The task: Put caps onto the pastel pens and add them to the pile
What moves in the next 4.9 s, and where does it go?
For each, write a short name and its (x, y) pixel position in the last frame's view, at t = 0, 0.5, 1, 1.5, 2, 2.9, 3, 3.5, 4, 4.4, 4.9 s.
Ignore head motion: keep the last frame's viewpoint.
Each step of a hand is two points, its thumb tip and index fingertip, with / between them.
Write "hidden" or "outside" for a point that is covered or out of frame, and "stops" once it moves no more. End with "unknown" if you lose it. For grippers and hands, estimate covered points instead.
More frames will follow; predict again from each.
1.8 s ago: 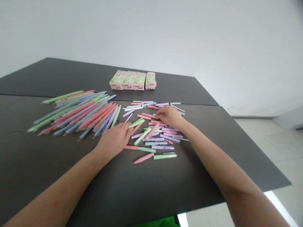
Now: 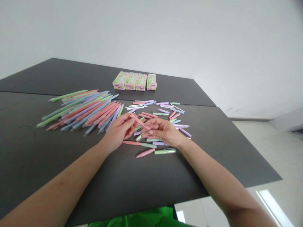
pink pen barrel: (141, 122) (140, 127) (140, 126) (139, 125) (140, 126) (129, 119) (128, 121) (127, 120) (129, 117) (133, 121) (136, 123)
white pen refill: hidden hidden hidden hidden hidden hidden hidden (138, 110) (149, 110) (147, 116) (148, 117)
left hand: (137, 119)/(139, 122) (137, 120)/(139, 125) (138, 121)/(140, 123) (137, 121)/(139, 122) (138, 121)/(140, 123) (129, 113)/(128, 118) (129, 113)/(128, 117) (129, 113)/(128, 117) (134, 118)/(135, 114) (136, 122)/(141, 115) (138, 124)/(143, 117)
right hand: (148, 133)/(146, 127) (146, 135)/(139, 130) (146, 136)/(137, 129) (146, 136)/(138, 128) (146, 136)/(138, 129) (152, 109)/(147, 109) (149, 106)/(145, 106) (147, 110)/(147, 111) (158, 109)/(157, 110) (157, 113)/(155, 115) (157, 115)/(155, 116)

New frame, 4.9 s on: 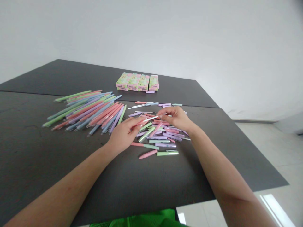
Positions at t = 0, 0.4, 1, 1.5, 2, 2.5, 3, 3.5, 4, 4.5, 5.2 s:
white pen refill: (151, 119) (148, 125) (144, 117) (142, 120) (145, 124) (145, 124) (145, 125) (145, 126) (145, 126) (145, 124) (144, 121)
left hand: (141, 125)/(146, 118) (144, 130)/(150, 123) (139, 123)/(143, 118) (138, 125)/(140, 123) (140, 128)/(142, 126) (139, 129)/(142, 127) (141, 128)/(142, 127) (141, 128)/(143, 128) (141, 129)/(143, 128) (140, 128)/(142, 125) (139, 126)/(140, 124)
right hand: (160, 116)/(158, 117) (150, 125)/(147, 126) (179, 107)/(176, 106) (170, 117)/(166, 112) (170, 119)/(166, 115) (186, 112)/(180, 107) (178, 117)/(170, 114) (177, 116)/(175, 115) (185, 111)/(181, 110) (182, 125)/(175, 122) (184, 121)/(183, 119)

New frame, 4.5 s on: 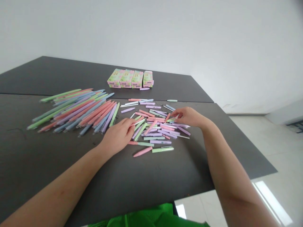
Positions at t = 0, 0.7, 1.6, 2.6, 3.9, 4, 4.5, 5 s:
pink pen barrel: (133, 125) (131, 123) (132, 123) (132, 122) (134, 126) (133, 124) (128, 120) (134, 124)
white pen refill: (139, 122) (138, 119) (138, 119) (139, 118) (141, 121) (140, 120) (134, 115) (141, 119)
right hand: (176, 121)/(170, 118) (178, 117)/(178, 115) (183, 111)/(179, 107) (159, 124)/(149, 119) (162, 122)/(156, 120) (164, 119)/(158, 117) (157, 126)/(150, 125) (157, 141)/(152, 133)

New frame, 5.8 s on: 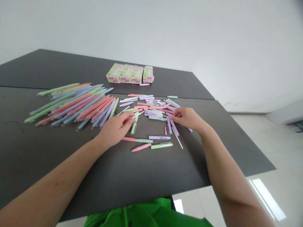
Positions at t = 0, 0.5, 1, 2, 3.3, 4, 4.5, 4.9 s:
pink pen barrel: (133, 118) (132, 118) (132, 118) (124, 113) (106, 103) (107, 106) (105, 105) (102, 105)
white pen refill: (140, 114) (139, 114) (139, 114) (130, 107) (110, 94) (109, 99) (107, 99) (103, 99)
left hand: (133, 120)/(135, 117) (133, 120)/(135, 117) (133, 120)/(134, 117) (126, 113)/(127, 110) (108, 103)/(113, 100) (106, 107)/(110, 106) (104, 106)/(108, 105) (102, 106)/(106, 106)
right hand: (171, 118)/(175, 119) (167, 122)/(171, 123) (174, 105)/(173, 108) (171, 110)/(169, 108) (142, 119)/(134, 122) (132, 115)/(122, 114) (135, 104)/(127, 98) (136, 109)/(129, 106)

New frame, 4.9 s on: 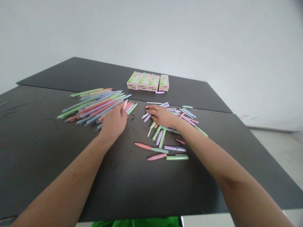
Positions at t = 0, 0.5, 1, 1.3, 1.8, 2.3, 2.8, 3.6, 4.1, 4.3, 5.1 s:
pink pen barrel: (124, 110) (124, 109) (128, 111) (135, 115) (139, 117) (140, 117) stops
white pen refill: (125, 104) (126, 104) (131, 105) (139, 108) (144, 111) stops
left hand: (124, 111)/(126, 111) (124, 110)/(126, 110) (128, 112)/(129, 112) (136, 115)/(138, 116) (140, 118)/(142, 118) (140, 118)/(142, 118) stops
right hand: (152, 116)/(145, 112) (160, 108)/(154, 101) (157, 116)/(153, 109) (158, 120)/(153, 114) (187, 110)/(183, 105) (185, 115)/(182, 113) (176, 110)/(171, 107) (194, 115)/(189, 111) (182, 116)/(178, 113) (175, 121)/(173, 114) (172, 116)/(168, 114)

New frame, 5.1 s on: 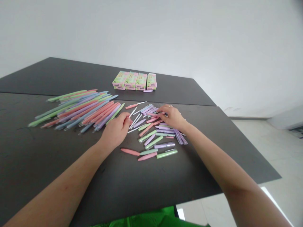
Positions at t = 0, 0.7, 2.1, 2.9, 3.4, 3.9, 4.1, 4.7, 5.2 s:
pink pen barrel: (129, 118) (129, 118) (129, 118) (129, 122) (132, 124) (127, 130) (129, 129) (131, 130) (136, 129)
white pen refill: (133, 112) (134, 112) (134, 112) (135, 118) (137, 120) (145, 126) (143, 121) hidden hidden
pink pen cap: hidden (153, 111) (153, 111) (150, 112) (159, 115) (155, 123) (150, 122) (161, 126) (156, 124)
left hand: (129, 119)/(131, 117) (130, 119)/(132, 118) (130, 120)/(131, 117) (130, 121)/(133, 120) (133, 123)/(136, 120) (148, 128)/(148, 130) (145, 123)/(144, 125) (149, 132)/(154, 128) (147, 128)/(149, 132)
right hand: (160, 114)/(156, 112) (161, 110)/(159, 110) (168, 114)/(164, 115) (150, 117)/(153, 117) (153, 119)/(155, 124) (151, 129)/(149, 130) (154, 127)/(149, 127) (154, 130)/(156, 127) (163, 123)/(154, 122)

